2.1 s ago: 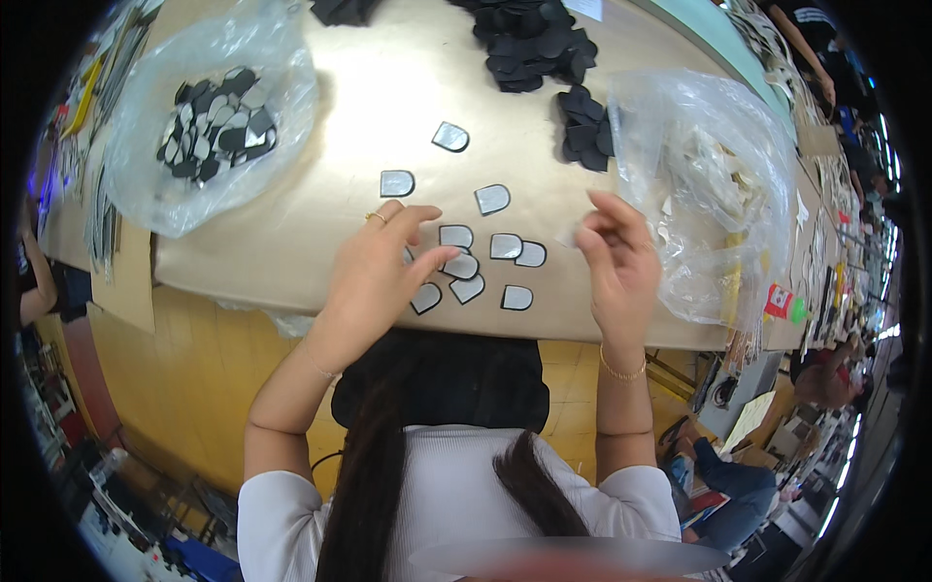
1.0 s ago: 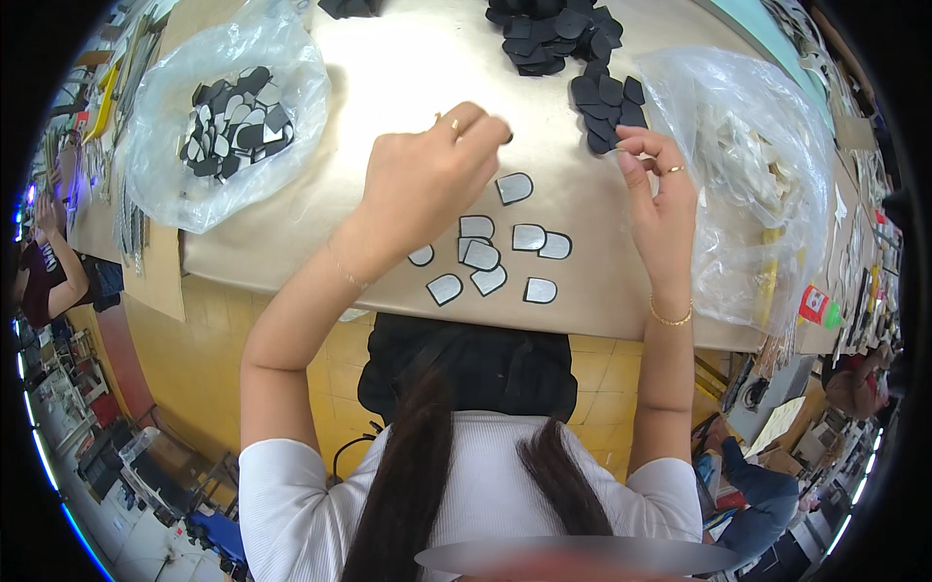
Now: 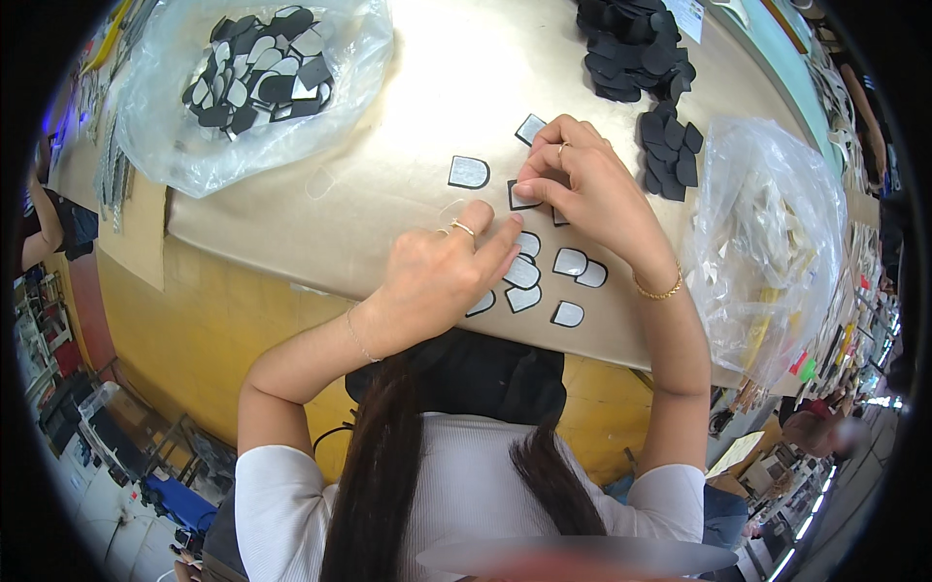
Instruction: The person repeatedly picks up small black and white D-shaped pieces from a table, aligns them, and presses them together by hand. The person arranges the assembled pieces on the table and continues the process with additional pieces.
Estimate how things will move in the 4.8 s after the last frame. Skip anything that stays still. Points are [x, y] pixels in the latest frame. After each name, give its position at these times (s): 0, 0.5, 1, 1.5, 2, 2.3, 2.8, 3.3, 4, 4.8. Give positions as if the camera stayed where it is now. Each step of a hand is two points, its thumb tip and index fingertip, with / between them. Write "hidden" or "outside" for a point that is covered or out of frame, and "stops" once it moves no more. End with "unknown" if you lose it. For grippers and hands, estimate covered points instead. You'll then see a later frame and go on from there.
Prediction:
stack of white D-shaped pieces: hidden hidden hidden hidden hidden [391, 190] [352, 175] [376, 177] [369, 169] [360, 182]
white D-shaped piece: [524, 195] [523, 194] [526, 193] [565, 205] hidden hidden hidden hidden hidden hidden
black D-shaped piece: [520, 195] [520, 195] [524, 193] [565, 205] hidden hidden hidden hidden hidden hidden
bunch of black and white D-shaped pieces: [529, 274] [529, 274] [529, 274] [529, 274] [467, 190] [469, 192] [496, 137] hidden hidden hidden
black and white D-shaped piece: hidden hidden hidden hidden hidden hidden [501, 204] [501, 204] [504, 191] outside
left hand: [503, 249]/[512, 223] [511, 247]/[511, 215] [498, 231]/[507, 210] [450, 296]/[416, 188] [469, 190]/[452, 151] [401, 146]/[387, 145] [338, 125]/[354, 138] [367, 137]/[392, 123] [355, 138]/[395, 104] [360, 137]/[390, 134]
right hand: [522, 189]/[532, 183] [521, 189]/[532, 184] [519, 197]/[534, 175] [514, 336]/[551, 243] [443, 227]/[456, 124] [461, 204]/[469, 163] [474, 131]/[496, 124] outside [472, 198]/[501, 168] outside

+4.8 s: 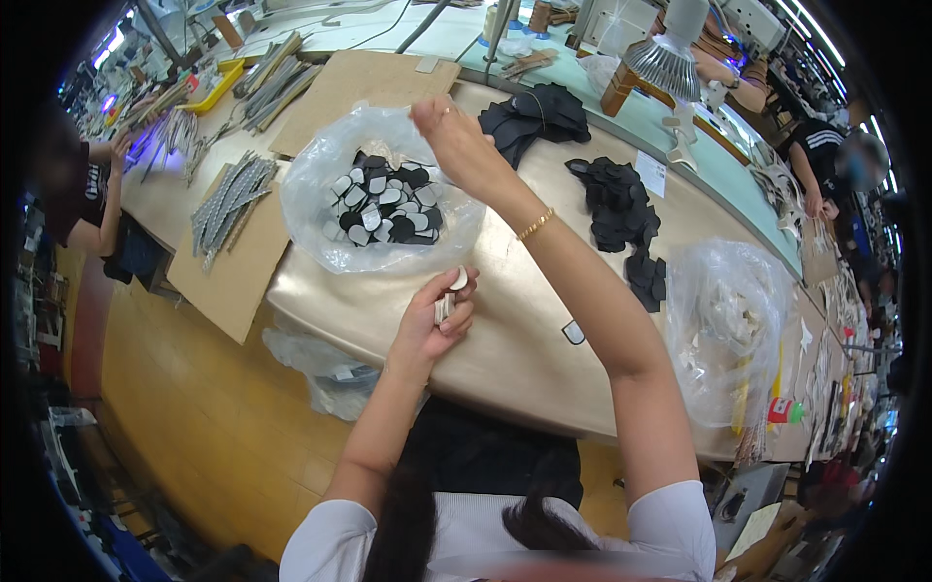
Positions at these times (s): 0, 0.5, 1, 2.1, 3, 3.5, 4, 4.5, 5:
small pile of black D-shaped pieces: [645, 279] [645, 279] [645, 279] [608, 301] [588, 336] [577, 351] stops
stack of white D-shaped pieces: [447, 301] [468, 303] [451, 310] [447, 317] hidden hidden hidden hidden hidden
black and white D-shaped piece: [574, 333] [584, 336] [473, 225] hidden hidden hidden hidden hidden hidden
left hand: [452, 270]/[472, 272] [477, 272]/[484, 276] [462, 279]/[466, 291] [457, 288]/[462, 284] [572, 330]/[576, 312] [555, 326]/[544, 324] [557, 318]/[546, 322] [557, 318]/[548, 323] [565, 328]/[556, 327]
right hand: [420, 108]/[430, 121] [589, 348]/[587, 319] [516, 247]/[519, 213] [591, 305]/[600, 275] [583, 337]/[589, 320] [580, 333]/[582, 324] [573, 339]/[586, 320] [563, 343]/[574, 323] [572, 341]/[579, 327]

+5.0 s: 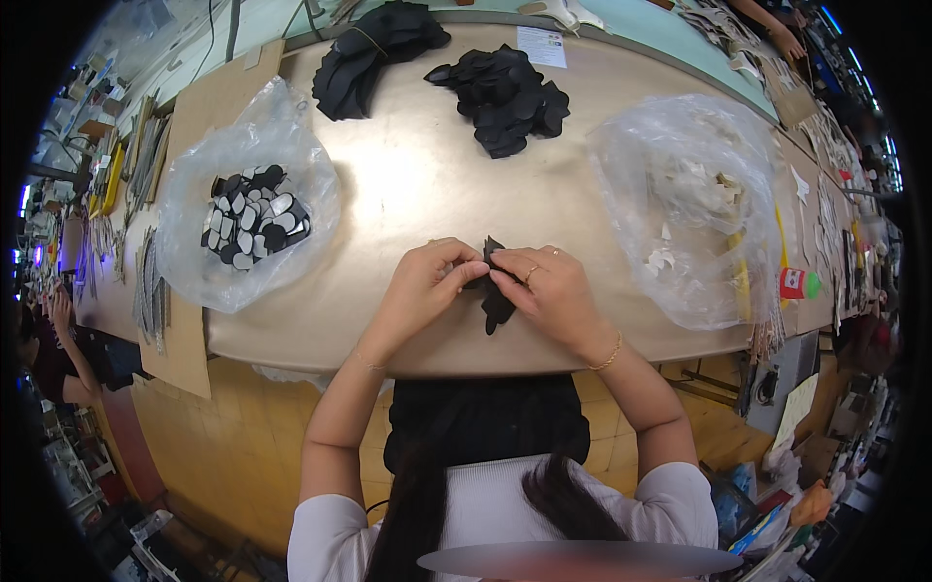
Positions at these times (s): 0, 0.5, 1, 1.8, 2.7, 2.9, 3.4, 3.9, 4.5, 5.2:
small pile of black D-shaped pieces: [495, 288] [483, 277] [471, 286] [453, 286] stops
stack of white D-shaped pieces: hidden hidden hidden [423, 289] [402, 343] [411, 345] [428, 347] [439, 345] [472, 339] hidden
black D-shaped piece: hidden [550, 200] [503, 239] stops
black D-shaped piece: hidden hidden [488, 263] [528, 225] [518, 219] stops
black D-shaped piece: hidden hidden hidden hidden [447, 339] [451, 321] [466, 320] [481, 319] [552, 264] [552, 264]
black D-shaped piece: hidden hidden hidden hidden hidden hidden hidden hidden [505, 343] [523, 325]
left hand: [483, 265]/[477, 265] [465, 260]/[458, 260] [454, 272]/[447, 268] [422, 293]/[420, 281] [439, 325]/[422, 324] [451, 333]/[441, 327] [459, 334]/[457, 320] [470, 332]/[471, 322] [498, 329]/[507, 319] [447, 308]/[440, 285]
right hand: [497, 277]/[499, 259] [555, 205]/[552, 207] [481, 270]/[489, 250] [526, 239]/[519, 217] [455, 330]/[452, 328] [462, 329]/[463, 328] [473, 333]/[477, 329] [490, 333]/[494, 328] [572, 272]/[574, 271] [466, 311]/[457, 293]

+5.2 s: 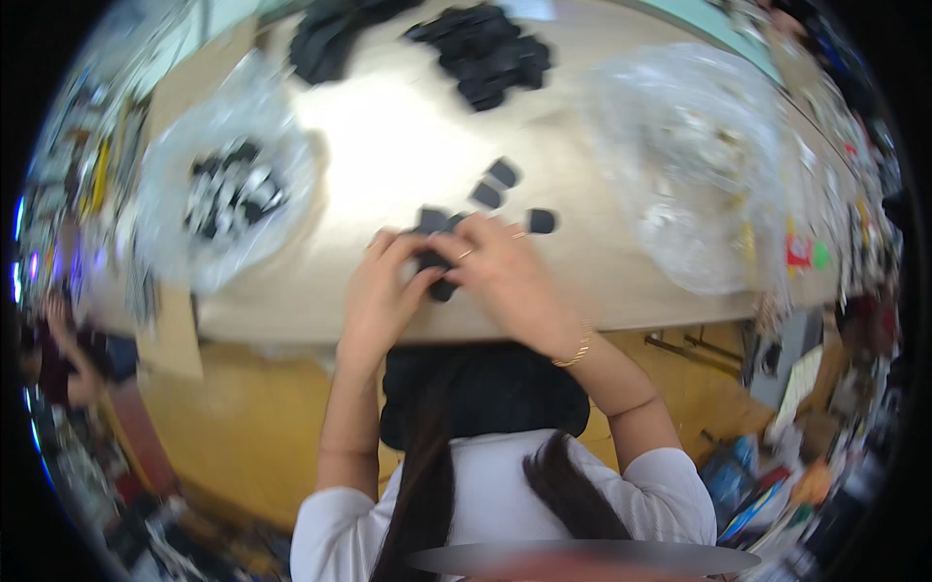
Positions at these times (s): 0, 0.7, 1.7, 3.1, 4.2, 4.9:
stack of white D-shaped pieces: hidden hidden hidden [444, 310] [447, 319] [385, 270]
black D-shaped piece: [512, 280] [527, 258] stops
black D-shaped piece: hidden hidden [485, 281] [527, 280] stops
black D-shaped piece: hidden hidden hidden [473, 296] [493, 291] [470, 299]
left hand: [434, 271]/[425, 246] [390, 277]/[380, 271] [417, 272]/[426, 267] [478, 300]/[478, 289] [454, 327]/[447, 308] [404, 266]/[409, 259]
right hand: [453, 273]/[443, 253] [427, 272]/[426, 261] [497, 287]/[492, 258] [523, 256]/[517, 227] [501, 301]/[497, 290] [448, 262]/[435, 248]

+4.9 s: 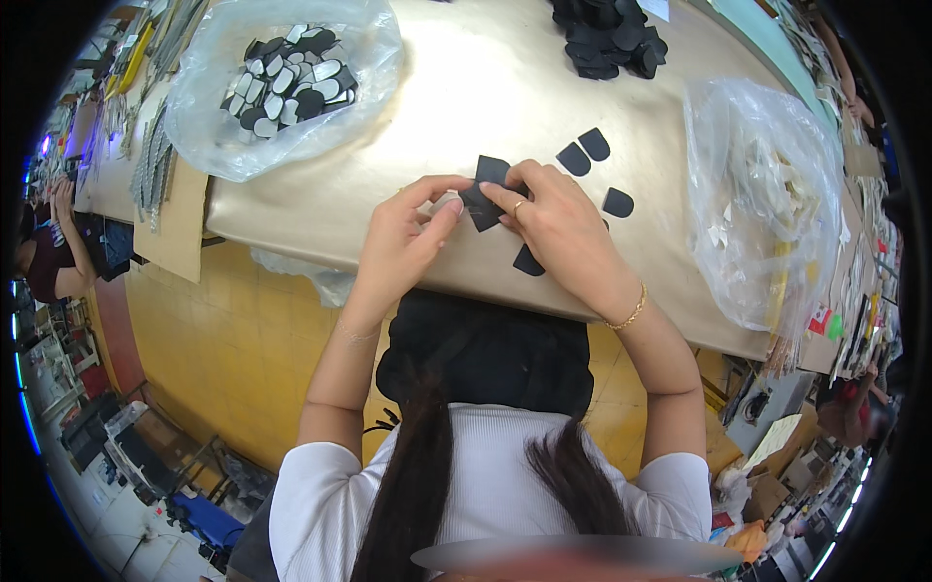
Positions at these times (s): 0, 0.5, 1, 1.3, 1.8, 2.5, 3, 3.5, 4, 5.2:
stack of white D-shaped pieces: [443, 205] hidden hidden hidden hidden [418, 173] hidden hidden hidden [443, 205]
black D-shaped piece: hidden [525, 225] [519, 119] stops
black D-shaped piece: hidden hidden hidden hidden [502, 98] [514, 59] [480, 104] stops
black D-shaped piece: hidden hidden hidden hidden hidden [466, 157] [448, 148] stops
left hand: [466, 206]/[471, 200] [480, 212]/[482, 187] [479, 199]/[467, 178] [485, 204]/[465, 186] [483, 202]/[468, 188] [458, 154]/[450, 166] [470, 209]/[456, 185] [479, 221]/[477, 182] [483, 219]/[472, 184] [456, 221]/[441, 218]
right hand: [511, 216]/[501, 197] [541, 222]/[546, 207] [512, 164]/[507, 140] [505, 154]/[508, 140] [516, 106]/[516, 97] [512, 72]/[515, 63] [500, 196]/[502, 175] [496, 215]/[498, 192] [514, 144]/[507, 130] [499, 189]/[506, 184]

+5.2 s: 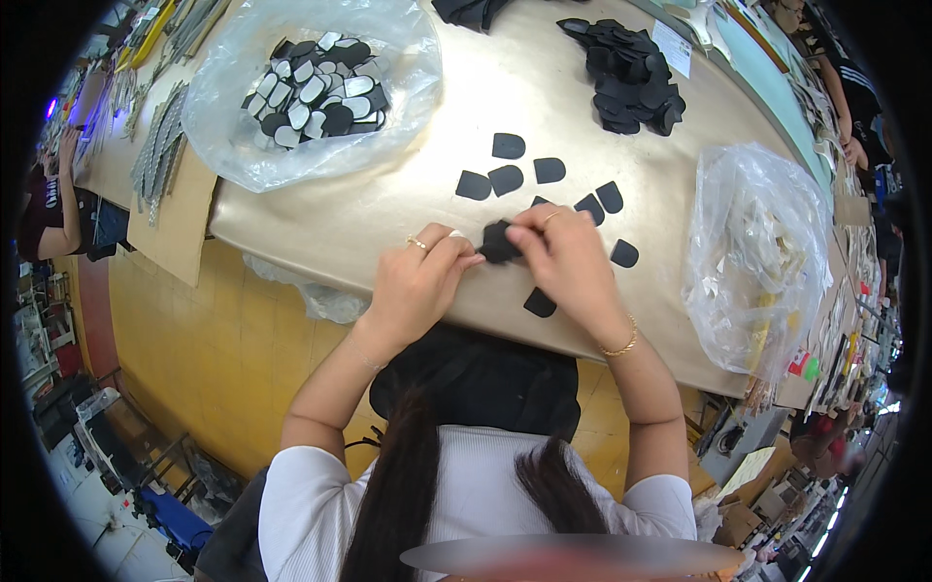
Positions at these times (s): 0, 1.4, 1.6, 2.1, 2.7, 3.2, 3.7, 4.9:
small pile of black D-shaped pieces: [499, 243] [471, 260] [473, 265] [471, 266] hidden hidden hidden hidden
stack of white D-shaped pieces: [460, 240] hidden hidden [457, 234] hidden hidden hidden [484, 329]
black D-shaped piece: hidden [521, 231] [521, 231] [521, 231] [521, 231] [522, 231] [530, 233] [556, 281]
black D-shaped piece: hidden [476, 248] [477, 254] [481, 249] [463, 237] [447, 226] stops
left hand: [471, 256]/[457, 253] [470, 258]/[465, 231] [471, 255]/[462, 238] [465, 256]/[458, 243] [466, 263]/[442, 239] [444, 266]/[453, 242] [468, 249]/[487, 226] [516, 330]/[515, 314]
right hand: [515, 230]/[521, 224] [533, 272]/[528, 263] [537, 273]/[536, 266] [484, 250]/[482, 228] [513, 200]/[512, 186] [540, 229]/[530, 207] [535, 241]/[526, 216] [562, 322]/[566, 310]

